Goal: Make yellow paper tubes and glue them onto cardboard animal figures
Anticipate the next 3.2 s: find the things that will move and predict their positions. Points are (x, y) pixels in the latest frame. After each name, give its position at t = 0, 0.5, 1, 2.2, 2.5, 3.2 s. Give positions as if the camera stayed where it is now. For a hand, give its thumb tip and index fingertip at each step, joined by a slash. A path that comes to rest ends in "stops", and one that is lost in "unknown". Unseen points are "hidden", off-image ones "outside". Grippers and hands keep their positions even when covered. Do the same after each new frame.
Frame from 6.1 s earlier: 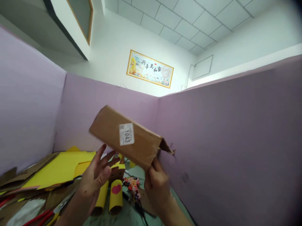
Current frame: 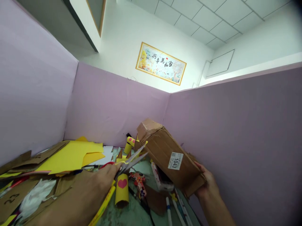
brown cardboard box: hidden (92, 142) (79, 149) stops
red and yellow scissors: hidden hidden (60, 165) (109, 205) (112, 185) (119, 188)

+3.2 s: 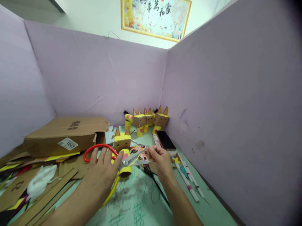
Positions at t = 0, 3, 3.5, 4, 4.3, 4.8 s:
brown cardboard box: (68, 135) (68, 135) (68, 135) (68, 135) (66, 134) (53, 110)
red and yellow scissors: (116, 164) (33, 203) (33, 200) (27, 199) (28, 201) (45, 200)
left hand: (108, 164)/(121, 152) (64, 163)/(72, 159) (60, 164)/(68, 159) (58, 165)/(69, 160) (61, 170)/(71, 167) (42, 168)/(49, 160)

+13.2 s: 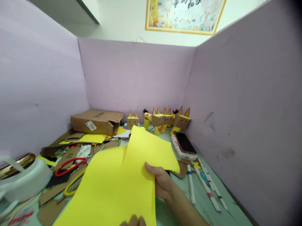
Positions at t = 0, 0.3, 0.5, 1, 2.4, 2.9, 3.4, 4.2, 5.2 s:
notched yellow paper sheet: (132, 179) (131, 180) (134, 182) (137, 178) (131, 192) (143, 190) (138, 190) (117, 195) (119, 194)
rectangular yellow paper sheet: hidden hidden hidden hidden hidden (109, 201) (104, 204) (140, 224) (143, 218)
right hand: (146, 164)/(134, 166) (144, 172)/(142, 170) (145, 184)/(146, 175) (157, 181)/(156, 177) (169, 188)/(166, 186) (157, 185)/(157, 180) (152, 183)/(148, 181) (135, 185)/(130, 182) (152, 174)/(150, 166)

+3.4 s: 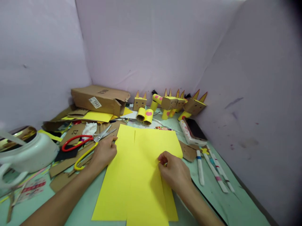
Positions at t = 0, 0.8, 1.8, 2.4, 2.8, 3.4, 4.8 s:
notched yellow paper sheet: (149, 169) (127, 173) (129, 171) (129, 172) (129, 171) (128, 171) (127, 173)
rectangular yellow paper sheet: (115, 179) (151, 197) (154, 192) (152, 194) (151, 193) (152, 194) (152, 197)
right hand: (163, 164)/(158, 162) (145, 164)/(140, 162) (162, 155)/(160, 148) (153, 157)/(153, 148) (150, 155)/(150, 149) (150, 153)/(149, 151) (148, 154)/(146, 151)

